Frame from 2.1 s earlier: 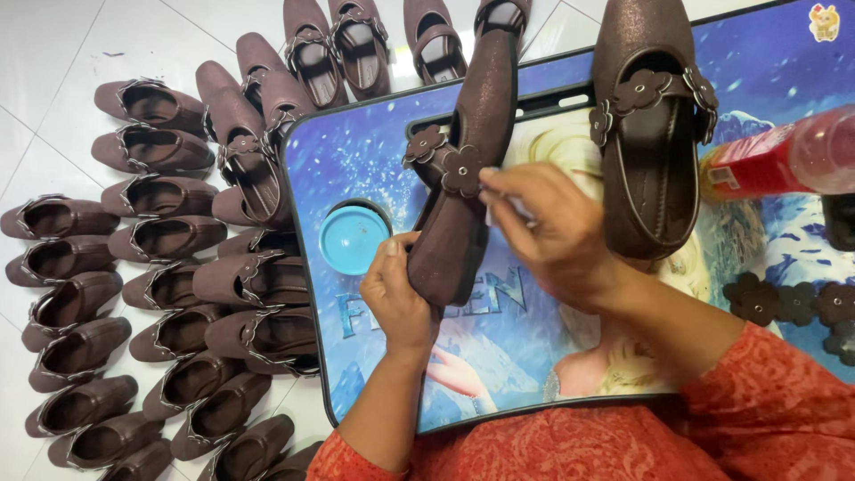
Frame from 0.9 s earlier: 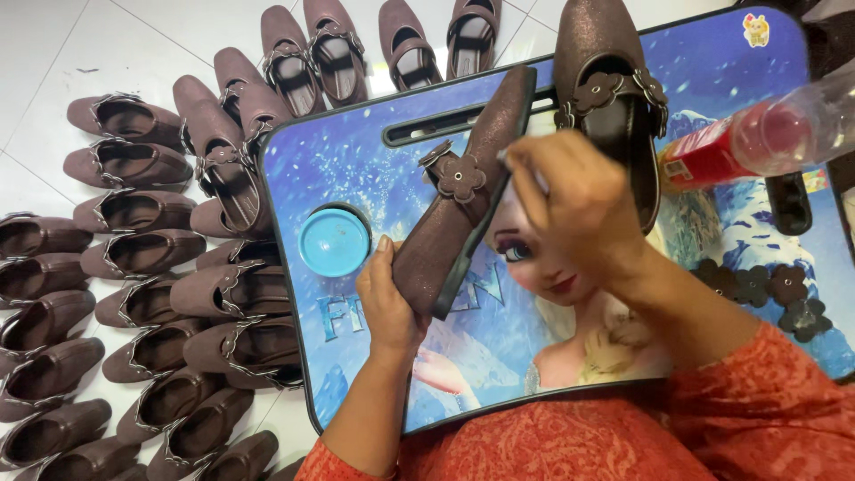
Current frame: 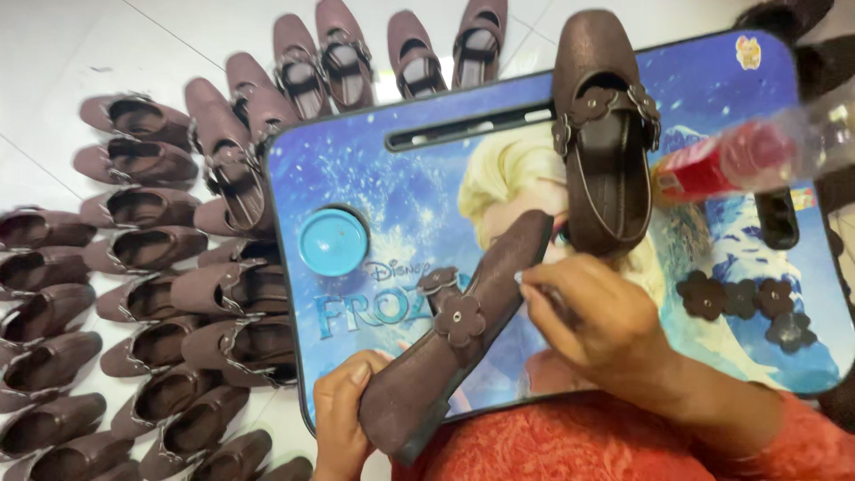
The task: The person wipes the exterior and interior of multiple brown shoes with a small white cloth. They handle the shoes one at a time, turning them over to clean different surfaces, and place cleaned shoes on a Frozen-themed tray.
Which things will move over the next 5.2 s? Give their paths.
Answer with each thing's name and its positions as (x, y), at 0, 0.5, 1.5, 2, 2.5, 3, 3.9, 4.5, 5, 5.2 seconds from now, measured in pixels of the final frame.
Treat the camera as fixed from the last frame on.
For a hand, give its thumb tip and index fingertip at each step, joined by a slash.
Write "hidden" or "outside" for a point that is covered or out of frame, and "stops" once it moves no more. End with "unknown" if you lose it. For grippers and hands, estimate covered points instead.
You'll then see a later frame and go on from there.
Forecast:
brown flower-strap shoe: (457, 334) (456, 340) (478, 313) (484, 319) (456, 298) (451, 303) (472, 320) (481, 321) (472, 315) (475, 316)
small white cloth: (522, 278) (527, 314) (543, 257) (521, 288) (548, 295) (536, 294) (480, 282) (490, 374) (499, 450) (484, 409)
left hand: (358, 362)/(387, 387) (363, 359)/(390, 384) (456, 399)/(398, 320) (436, 390)/(402, 338) (431, 424)/(447, 417) (412, 379)/(388, 352) (414, 390)/(408, 377) (414, 389)/(411, 384) (414, 390)/(398, 379) (414, 389)/(401, 377)
right hand: (526, 294)/(530, 277) (530, 301)/(531, 286) (551, 272)/(546, 258) (527, 302)/(525, 286) (559, 292)/(566, 283) (545, 299)/(554, 281) (494, 290)/(485, 284) (490, 390)/(505, 380) (493, 423)/(489, 418) (485, 406)/(491, 381)

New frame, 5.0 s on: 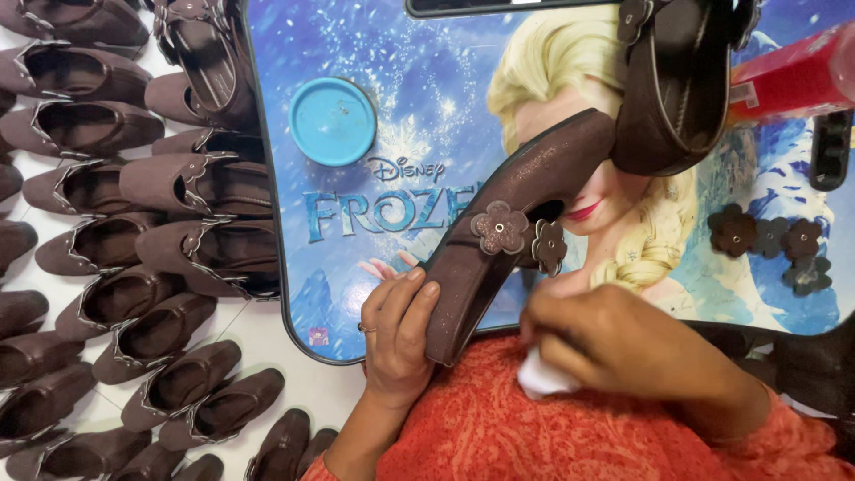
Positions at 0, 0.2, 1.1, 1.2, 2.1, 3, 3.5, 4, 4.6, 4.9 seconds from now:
brown flower-strap shoe: (508, 227) (509, 229) (508, 235) (505, 231) outside outside stops
brown flower-strap shoe: (675, 56) (675, 56) (675, 56) (675, 56) (689, 29) (587, 183) (550, 171) (549, 176) (548, 177) (596, 170)
small white cloth: (545, 374) (514, 332) (550, 190) (570, 177) (776, 181) (731, 169) (736, 178) (636, 217) (638, 219) (720, 199)
left hand: (437, 305)/(429, 288) (437, 305)/(432, 287) (443, 317)/(441, 299) (442, 316)/(437, 293) (609, 75)/(514, 6) (651, 316)/(614, 217) (593, 266)/(547, 202) (548, 259)/(521, 211) (544, 263)/(520, 215) (630, 299)/(586, 260)
right hand: (540, 345)/(533, 339) (516, 328)/(522, 301) (563, 216)/(556, 191) (583, 199)/(577, 173) (782, 219)/(799, 185) (732, 200)/(750, 172) (746, 201)/(761, 174) (641, 239)/(643, 214) (651, 233)/(654, 215) (731, 211)/(738, 191)

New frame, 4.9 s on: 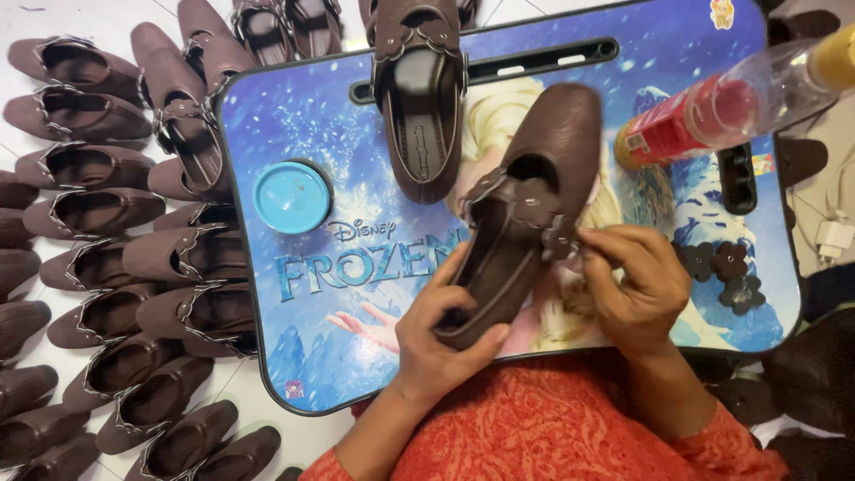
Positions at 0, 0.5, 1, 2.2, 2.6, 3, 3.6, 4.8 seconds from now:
brown flower-strap shoe: (419, 83) (419, 83) (419, 83) (401, 87) (419, 78) (393, 82) (419, 54) outside
brown flower-strap shoe: (521, 214) (524, 39) (543, 21) (457, 85) (458, 71) (427, 79) (507, 73) outside
small white cloth: (583, 238) (576, 260) (534, 252) hidden hidden hidden hidden (466, 231)
left hand: (510, 327)/(473, 298) (586, 135)/(534, 108) (577, 154)/(514, 154) (272, 236)/(164, 191) (271, 236)/(161, 196) (242, 240)/(128, 207) (510, 92)/(463, 97) outside
right hand: (594, 246)/(591, 231) (598, 261)/(600, 249) (557, 253)/(553, 239) (399, 156)/(469, 138) (397, 133)/(456, 128) (387, 171)/(420, 116) (471, 336)/(462, 304) (461, 267)/(459, 244)

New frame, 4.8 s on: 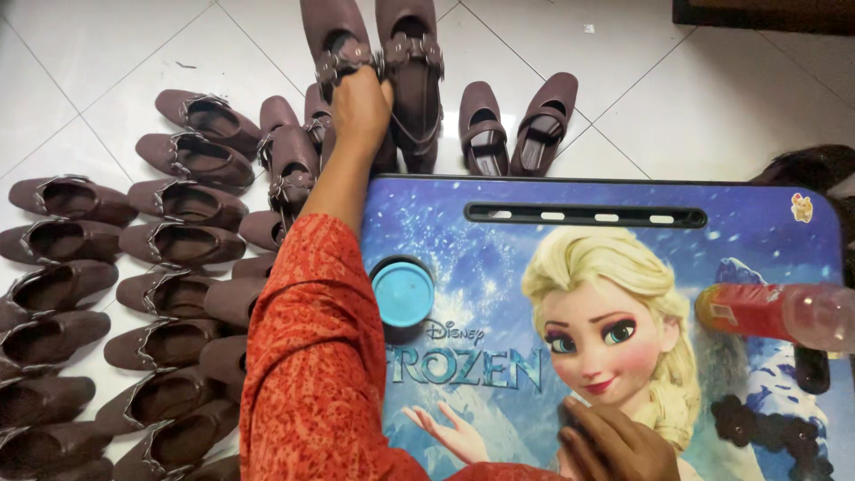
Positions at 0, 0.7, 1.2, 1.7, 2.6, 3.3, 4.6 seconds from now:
brown flower-strap shoe: (341, 53) (374, 100) (383, 123) hidden hidden hidden (439, 149)
brown flower-strap shoe: (412, 67) (421, 118) (449, 129) stops
brown flower-strap shoe: hidden hidden hidden hidden outside hidden (557, 300)
brown flower-strap shoe: outside outside outside outside outside outside (724, 377)
small white cloth: (578, 400) (574, 388) (575, 394) hidden hidden hidden outside
left hand: (396, 65)/(377, 73) (426, 123)/(392, 129) (399, 125)/(390, 117) outside outside outside (603, 472)/(587, 437)
right hand: (568, 434)/(572, 414) (561, 426)/(565, 403) (566, 426)/(571, 400) (577, 432)/(576, 411) outside outside outside

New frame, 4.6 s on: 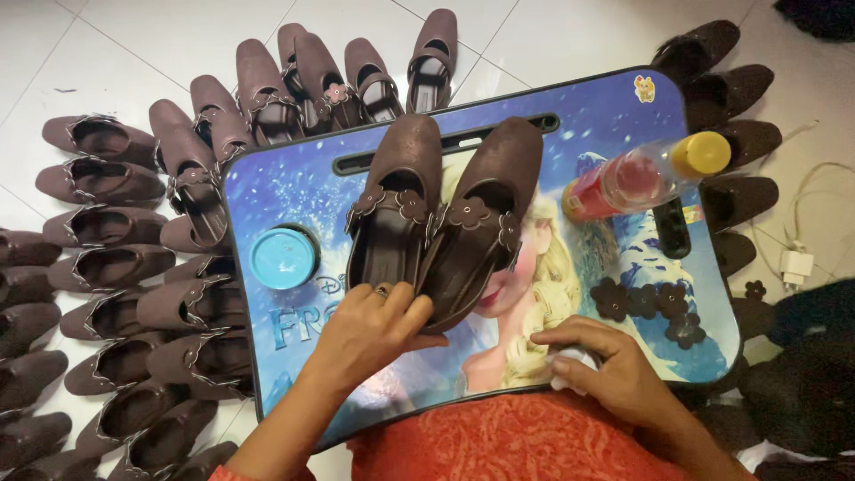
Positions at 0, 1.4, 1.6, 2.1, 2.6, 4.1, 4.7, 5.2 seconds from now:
brown flower-strap shoe: (395, 207) (378, 191) stops
brown flower-strap shoe: (481, 220) (461, 229) (460, 226) (462, 233) (473, 270) (486, 242) stops
small white cloth: (569, 366) (703, 142) (702, 139) (829, 203) (802, 208) (478, 268) (524, 237) (495, 271)
plastic bottle with red label and yellow cap: (641, 178) (610, 186) (613, 186) (662, 217) (645, 218) (652, 136) stops
left hand: (440, 342)/(412, 313) (382, 301)/(397, 263) (411, 326)/(413, 313) (456, 318)/(443, 291) (447, 362)/(435, 333) (456, 250)/(482, 247) (467, 246)/(484, 252) (481, 270)/(477, 281)
right hand: (556, 367)/(536, 345) (712, 150)/(732, 127) (706, 145)/(725, 126) (821, 168)/(806, 161) (791, 190)/(782, 180) (492, 283)/(480, 268) (533, 248)/(531, 233) (506, 289)/(497, 269)

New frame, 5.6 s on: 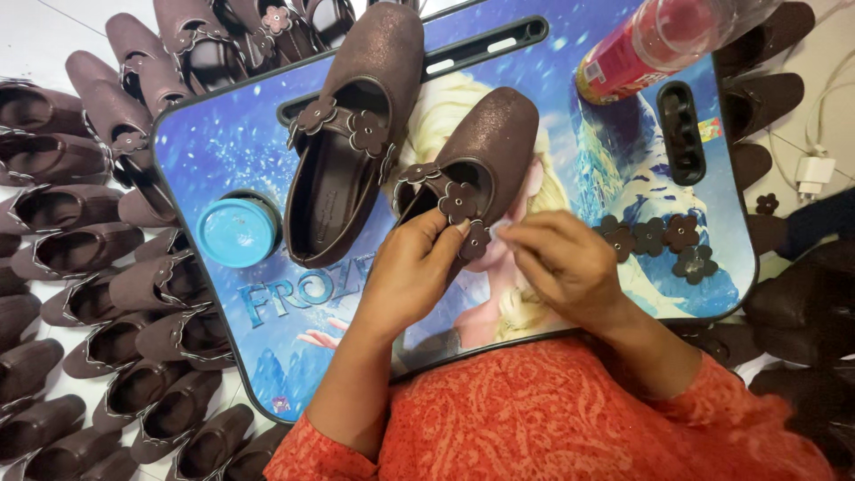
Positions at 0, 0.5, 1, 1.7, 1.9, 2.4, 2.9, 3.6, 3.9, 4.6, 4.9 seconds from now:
brown flower-strap shoe: (470, 184) (463, 186) (456, 197) (438, 200) (433, 206) (438, 244) (462, 257) (466, 255) (472, 255) (462, 255) (455, 255)
small white cloth: (500, 232) (487, 238) (534, 193) hidden hidden hidden (477, 235) (519, 226) (548, 212) (499, 160) (526, 167)
left hand: (464, 223)/(472, 234) (454, 214)/(468, 231) (395, 253)/(391, 238) (420, 316)/(354, 252) (419, 316)/(346, 254) (391, 328)/(396, 310) (442, 357)/(446, 338) (443, 362)/(444, 336) (445, 356)/(450, 337) (437, 352)/(446, 337) (449, 394)/(408, 346)
right hand: (517, 244)/(506, 227) (511, 251)/(500, 234) (548, 208)/(543, 192) (404, 252)/(406, 257) (383, 318)/(377, 310) (489, 332)/(461, 320) (483, 244)/(466, 232) (512, 243)/(505, 228) (544, 224)/(540, 210) (493, 179)/(485, 170) (520, 178)/(513, 176)

